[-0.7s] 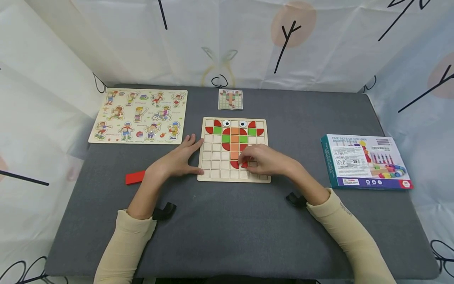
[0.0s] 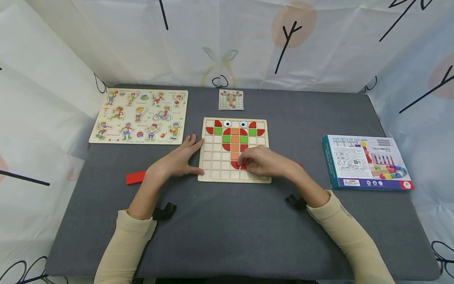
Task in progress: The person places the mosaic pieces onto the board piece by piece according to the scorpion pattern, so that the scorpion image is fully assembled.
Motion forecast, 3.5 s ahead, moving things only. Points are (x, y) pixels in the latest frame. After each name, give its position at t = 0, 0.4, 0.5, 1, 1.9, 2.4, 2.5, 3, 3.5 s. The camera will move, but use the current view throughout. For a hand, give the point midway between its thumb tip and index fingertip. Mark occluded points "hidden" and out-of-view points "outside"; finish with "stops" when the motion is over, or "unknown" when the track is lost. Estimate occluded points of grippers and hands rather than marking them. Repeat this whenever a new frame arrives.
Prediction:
small red triangle mosaic piece: (300, 166) hidden hidden hidden (299, 166) (295, 165) (290, 165) (255, 171) (244, 172)
right hand: (241, 168) (243, 168) (245, 169) (264, 170) (295, 168) (292, 168) (287, 168) (251, 175) (240, 177)

